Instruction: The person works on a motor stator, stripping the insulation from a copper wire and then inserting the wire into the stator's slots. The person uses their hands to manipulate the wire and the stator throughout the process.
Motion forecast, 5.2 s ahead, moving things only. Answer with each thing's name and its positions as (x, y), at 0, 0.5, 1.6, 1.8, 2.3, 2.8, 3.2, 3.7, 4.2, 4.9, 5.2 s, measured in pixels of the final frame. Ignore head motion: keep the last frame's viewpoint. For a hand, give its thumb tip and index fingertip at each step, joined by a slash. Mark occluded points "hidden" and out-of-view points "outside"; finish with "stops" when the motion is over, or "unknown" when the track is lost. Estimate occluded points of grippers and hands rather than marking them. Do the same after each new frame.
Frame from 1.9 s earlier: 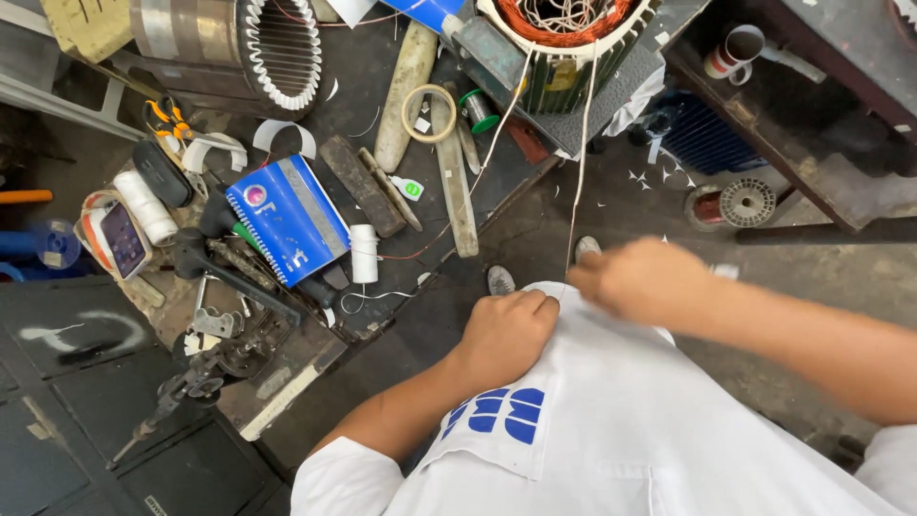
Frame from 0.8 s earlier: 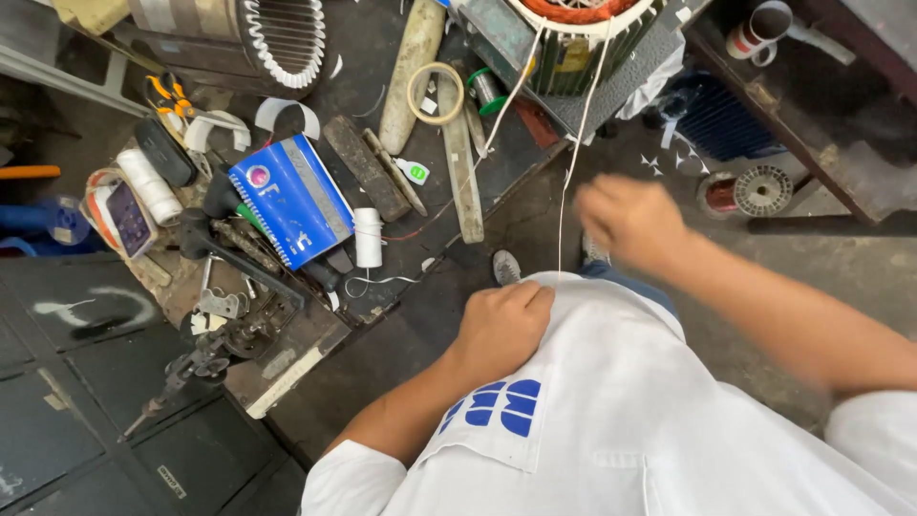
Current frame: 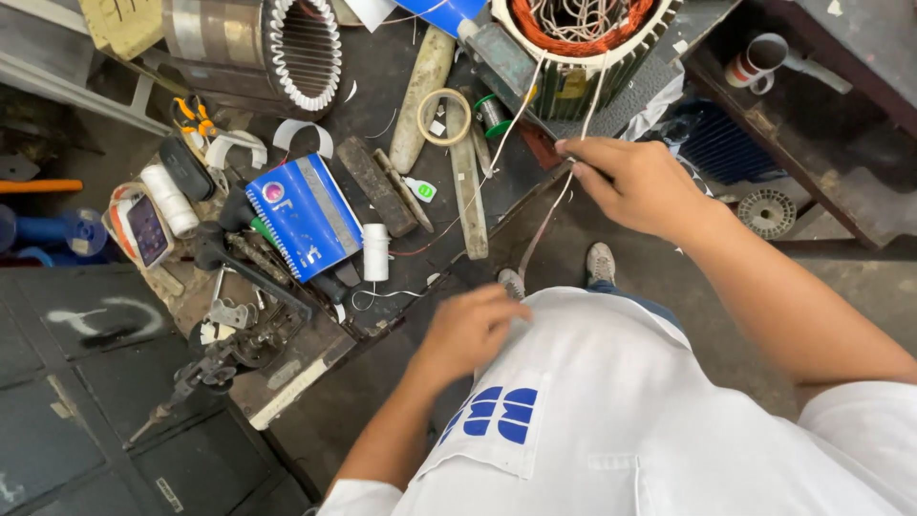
white-sleeved copper lead wire: (567, 183) (575, 163) (569, 193) (572, 192) (568, 188) (562, 186) (568, 193) (566, 182) (549, 179) (581, 187) (580, 191)
metal utility knife: (585, 163) (606, 168) (702, 231) (720, 243) hidden hidden hidden hidden (584, 189) (634, 206) hidden
left hand: (509, 319)/(527, 317) (506, 241)/(509, 218) (548, 321)/(553, 325) (543, 322)/(550, 324) (547, 334)/(545, 339) (547, 335)/(547, 340) (542, 330)/(541, 339) (542, 329)/(530, 344) (506, 307)/(502, 314) (594, 341)/(596, 351) (579, 334)/(564, 357)
right hand: (575, 166)/(562, 150) (597, 169)/(578, 150) (579, 279)/(591, 276) (587, 239)/(598, 236) (571, 301)/(581, 290) (562, 270)/(576, 267) (592, 242)/(609, 250) (556, 325)/(566, 313) (567, 197)/(554, 171) (615, 212)/(591, 167) (593, 323)/(601, 317)

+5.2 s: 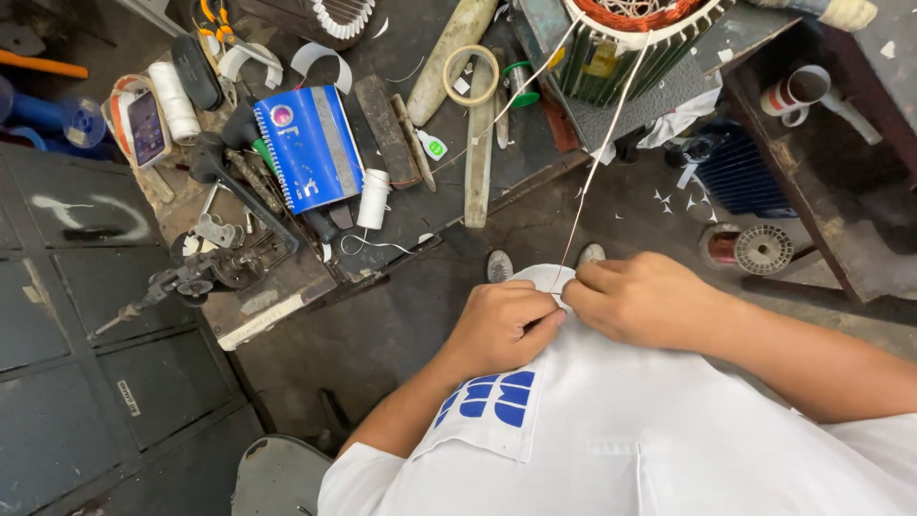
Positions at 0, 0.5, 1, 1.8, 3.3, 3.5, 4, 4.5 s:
white-sleeved copper lead wire: (593, 169) (576, 173) (574, 168) (592, 162) (570, 171) (577, 161) (568, 163) (548, 136)
metal utility knife: hidden hidden hidden (578, 252) hidden hidden (619, 207) (621, 218)
left hand: (559, 311)/(539, 331) (545, 301)/(528, 326) (542, 302)/(527, 327) (542, 309)/(527, 333) (529, 305)/(521, 328) (527, 306)/(517, 329) (508, 293)/(500, 308) (446, 221)/(420, 162)
right hand: (575, 305)/(584, 301) (582, 230)/(593, 226) (570, 246)/(579, 247) (586, 275)/(587, 276) (578, 229)/(579, 222) (547, 306)/(551, 301) (596, 177)/(577, 153) (590, 150)/(561, 124)

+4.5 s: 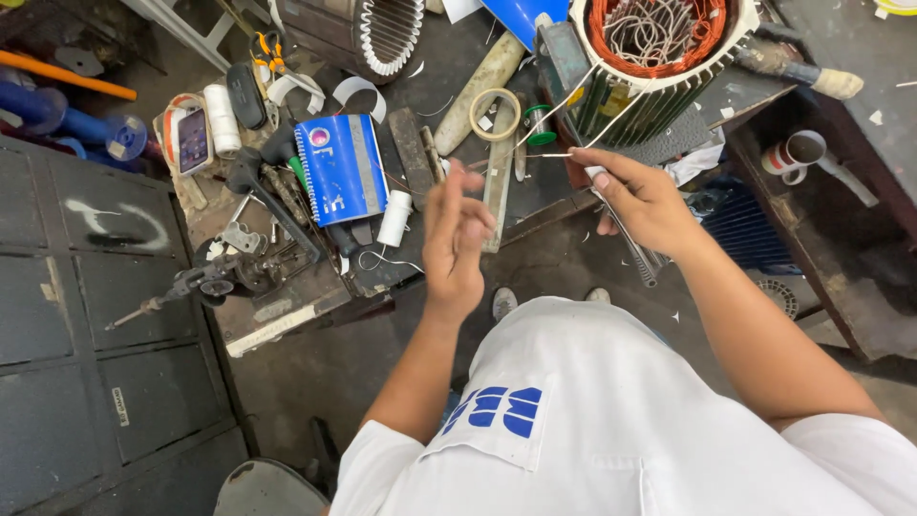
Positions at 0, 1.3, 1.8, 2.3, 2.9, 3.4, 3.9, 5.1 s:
white-sleeved copper lead wire: (567, 155) (604, 195) (603, 186) (598, 186) (570, 173) (550, 126) (595, 188) (597, 187)
metal utility knife: (630, 236) (738, 246) hidden hidden (626, 236) (642, 234) (700, 244) hidden
left hand: (473, 221)/(454, 166) (550, 311)/(535, 332) (548, 313)/(530, 338) (544, 311)/(530, 334) (494, 272)/(486, 274) (441, 244)/(430, 182) (554, 306)/(551, 320) (548, 308)/(546, 319)
right hand: (603, 173)/(578, 149) (612, 229)/(620, 234) (567, 309)/(578, 307) (570, 286)/(580, 287) (605, 235)/(606, 240) (621, 223)/(617, 236) (589, 247)/(592, 248) (581, 255)/(594, 266)

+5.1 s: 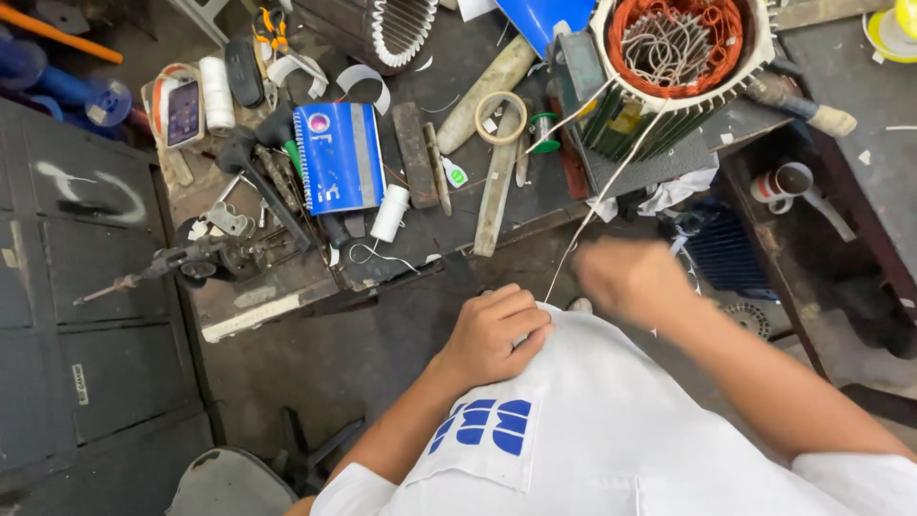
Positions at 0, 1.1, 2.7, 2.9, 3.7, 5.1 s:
white-sleeved copper lead wire: (598, 201) (746, 219) (746, 219) (746, 219) (753, 197) (692, 78)
second white-sleeved copper lead wire: (550, 132) (550, 132) (550, 132) (550, 132) (657, 163) (701, 64)
metal utility knife: hidden (735, 277) outside stops
left hand: (549, 320)/(544, 331) (475, 181)/(466, 204) (494, 203)/(495, 181) (508, 241)/(508, 224) (676, 155)/(682, 136) (703, 77)/(714, 64)
right hand: (582, 268)/(593, 281) (713, 246)/(715, 266) unknown

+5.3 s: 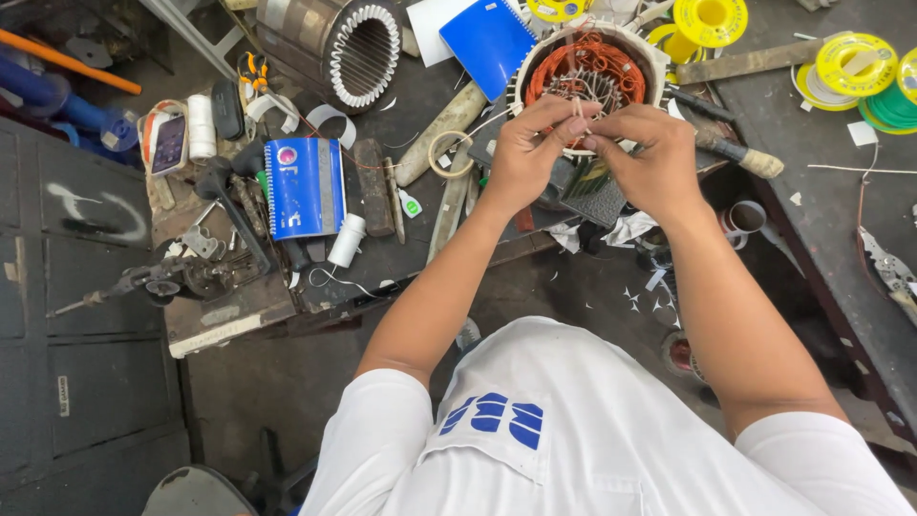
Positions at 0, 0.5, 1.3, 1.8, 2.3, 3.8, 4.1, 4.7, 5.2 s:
white-sleeved copper lead wire: (585, 120) (632, 112) (522, 182) (628, 80) (579, 73) (531, 62) (533, 59) (512, 75) (512, 65)
second white-sleeved copper lead wire: (570, 112) (505, 102) (494, 105) (553, 66) (540, 66) (537, 66) (538, 66) (508, 81) (508, 73)
left hand: (580, 125)/(596, 106) (531, 116)/(548, 106) (466, 108)/(477, 90) (532, 43)/(550, 47) (524, 48)/(542, 40) (522, 56)/(528, 41) (526, 57)/(532, 47) (503, 67)/(512, 69) (507, 50)/(517, 61)
right hand: (584, 137)/(587, 131) (635, 113)/(639, 117) (538, 172)/(540, 153) (591, 82)/(586, 73) (551, 86)/(554, 75) (536, 74)/(536, 79) (536, 73)/(534, 77) (586, 133)/(570, 125) (549, 129)/(550, 126)

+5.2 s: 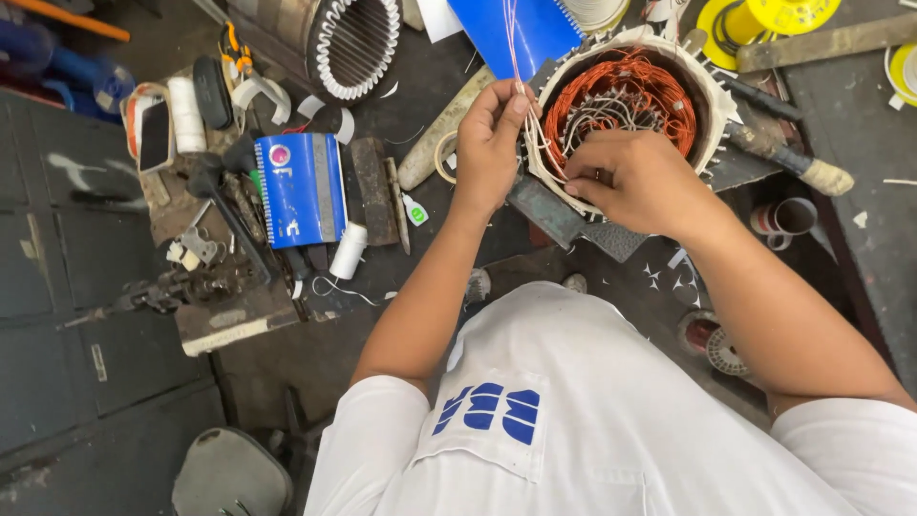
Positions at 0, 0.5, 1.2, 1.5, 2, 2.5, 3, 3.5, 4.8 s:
white-sleeved copper lead wire: (527, 115) (530, 120) (550, 89) (591, 76) (608, 81) (628, 77) (614, 80) (595, 81) (579, 81)
second white-sleeved copper lead wire: (523, 109) (525, 115) (547, 92) (585, 83) (600, 87) (620, 83) (607, 86) (590, 87) (576, 88)
left hand: (521, 97)/(533, 105) (521, 101)/(532, 105) (545, 103)/(556, 102) (571, 107)/(583, 101) (563, 113)/(576, 123) (566, 119)/(579, 123) (570, 114)/(582, 118) (563, 117)/(578, 121) (566, 121)/(582, 124)
right hand: (569, 186)/(570, 183) (634, 196)/(611, 201) (638, 102)/(637, 92) (613, 67)/(598, 49) (633, 70)/(622, 84) (648, 104)/(653, 88) (615, 88)/(623, 82) (619, 68)/(606, 63) (610, 46)/(590, 53)

